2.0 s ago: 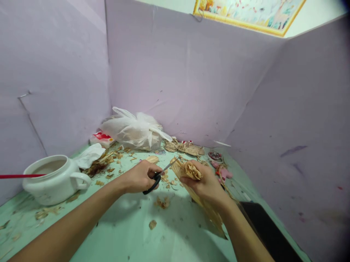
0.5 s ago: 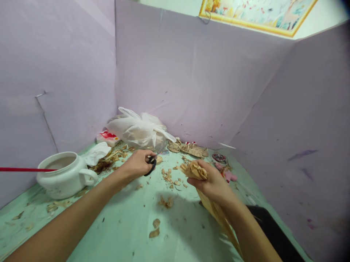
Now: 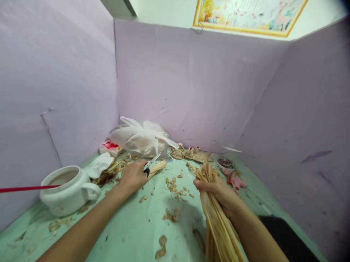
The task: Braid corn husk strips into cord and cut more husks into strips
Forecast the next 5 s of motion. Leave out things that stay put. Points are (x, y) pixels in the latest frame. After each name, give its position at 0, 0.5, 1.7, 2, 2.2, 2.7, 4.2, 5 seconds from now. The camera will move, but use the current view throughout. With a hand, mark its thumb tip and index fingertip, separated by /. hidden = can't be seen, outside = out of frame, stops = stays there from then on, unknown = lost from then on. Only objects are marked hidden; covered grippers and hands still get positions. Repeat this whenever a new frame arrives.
black-handled scissors: (148, 167) (166, 175) (164, 175) (168, 178) (167, 172) (168, 177) (174, 186) (175, 189)
large bundle of corn husks: (215, 211) (195, 215) (208, 223) (203, 222) (203, 211) (204, 220) (204, 210) (208, 214)
single corn husk: (154, 170) (170, 206) (184, 223) (184, 226) (184, 212) (190, 226) hidden hidden
left hand: (145, 171)/(148, 166) (171, 186)/(171, 174) (177, 180)/(168, 170) (179, 186)/(172, 174) (175, 186)/(171, 172) (179, 189)/(174, 170) (175, 197)/(170, 198) (175, 199)/(180, 195)
right hand: (194, 181)/(199, 179) (185, 181)/(188, 178) (186, 199)/(184, 194) (177, 195)/(177, 187) (182, 190)/(184, 186) (186, 194)/(179, 189) (192, 175)/(192, 173) (190, 180)/(199, 183)

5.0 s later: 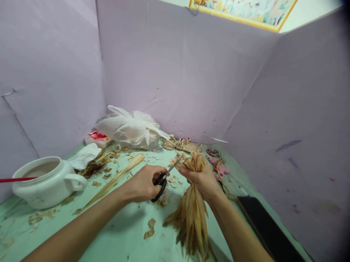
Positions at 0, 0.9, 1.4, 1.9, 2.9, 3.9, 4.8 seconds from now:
black-handled scissors: (164, 178) (163, 178) (161, 177) (132, 161) (171, 180) (162, 182) (161, 184)
large bundle of corn husks: (194, 199) (191, 197) (191, 199) (208, 202) (189, 204) (206, 192) (205, 190)
single corn husk: (115, 180) (115, 180) (115, 180) (138, 162) (184, 202) hidden hidden
left hand: (164, 187)/(168, 184) (164, 190)/(168, 179) (166, 186)/(167, 175) (129, 165)/(131, 160) (180, 189)/(176, 178) (163, 193)/(167, 191) (161, 194)/(168, 185)
right hand: (179, 169)/(187, 172) (179, 165)/(182, 164) (178, 167)/(184, 168) (190, 168)/(192, 162) (182, 165)/(182, 164) (187, 172)/(194, 172) (188, 170)/(193, 171)

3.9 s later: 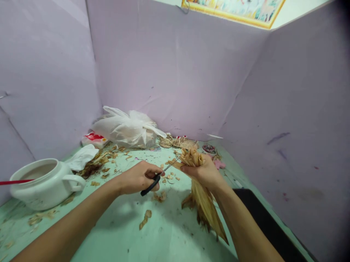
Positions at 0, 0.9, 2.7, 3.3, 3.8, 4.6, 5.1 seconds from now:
black-handled scissors: (158, 178) (158, 180) (140, 160) (192, 178) (148, 160) (113, 159) (111, 160)
large bundle of corn husks: (200, 186) (199, 183) (206, 190) hidden hidden (260, 160) (243, 160)
left hand: (160, 188)/(164, 186) (157, 190)/(165, 181) (149, 159)/(147, 159) (190, 176)/(195, 179) (151, 158)/(152, 161) (116, 164)/(114, 167) (168, 170)/(170, 162)
right hand: (182, 168)/(189, 167) (183, 166)/(187, 166) (191, 159)/(196, 160) unknown

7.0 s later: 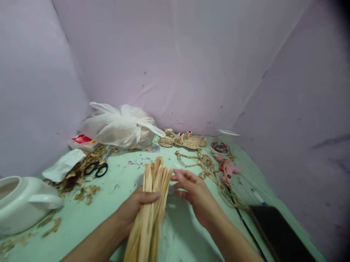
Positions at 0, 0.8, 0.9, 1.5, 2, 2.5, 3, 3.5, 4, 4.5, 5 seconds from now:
large bundle of corn husks: (120, 212) (142, 232) (140, 232) (136, 232) (138, 236) (137, 233) (140, 236) (139, 239) (138, 238) (137, 239) (136, 234)
small bunch of corn husk strips: hidden hidden hidden hidden hidden hidden hidden hidden hidden (171, 229) (243, 202)
right hand: (177, 173)/(176, 172) (163, 206)/(163, 197) (163, 206)/(163, 198) (167, 199)/(164, 203) (157, 209)/(161, 208) (161, 206)/(163, 206) (161, 213)/(165, 214) (163, 215)/(164, 217) (159, 216)/(162, 215) (176, 210)/(173, 207) (249, 183)/(243, 185)

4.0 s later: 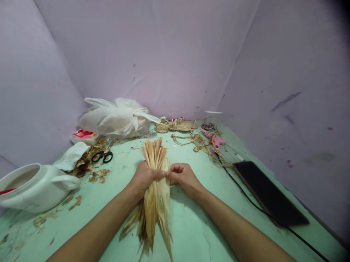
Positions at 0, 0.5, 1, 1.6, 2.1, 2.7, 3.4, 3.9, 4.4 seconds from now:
large bundle of corn husks: (151, 192) (151, 190) (149, 190) (153, 193) (151, 191) (153, 192) (140, 183) (151, 183) (155, 188)
small bunch of corn husk strips: hidden (175, 182) (225, 153) (183, 183) (183, 182) (180, 180) (222, 159) (186, 180) (183, 175)
left hand: (167, 174)/(166, 166) (166, 173)/(167, 167) (164, 172)/(162, 166) (170, 174)/(169, 165) (166, 170)/(163, 168) (166, 177)/(168, 170) (156, 166)/(154, 165) (166, 167)/(165, 166) (169, 168)/(171, 165)
right hand: (165, 176)/(168, 176) (178, 169)/(175, 168) (228, 138)/(224, 141) (166, 173)/(170, 173) (169, 171)/(174, 172) (168, 177)/(172, 179) (219, 140)/(217, 140) (172, 168)/(178, 169) (169, 166)/(172, 168)

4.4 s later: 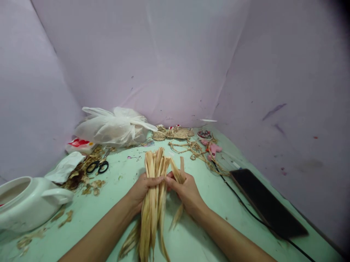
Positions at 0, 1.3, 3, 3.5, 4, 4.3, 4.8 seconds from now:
large bundle of corn husks: (151, 200) (148, 201) (136, 192) (147, 204) (146, 200) (146, 200) (149, 202)
small bunch of corn husk strips: (180, 186) (181, 189) (249, 163) (177, 189) (193, 180) (198, 177) (179, 194)
left hand: (166, 179)/(168, 175) (161, 182)/(157, 180) (148, 174)/(143, 171) (163, 184)/(161, 179) (158, 181)/(156, 176) (160, 181)/(155, 177) (167, 185)/(166, 179)
right hand: (166, 177)/(169, 178) (168, 180)/(172, 184) (214, 153)/(213, 160) (162, 195)/(173, 191) (186, 178)/(190, 172) (193, 172)/(192, 163) (164, 187)/(170, 187)

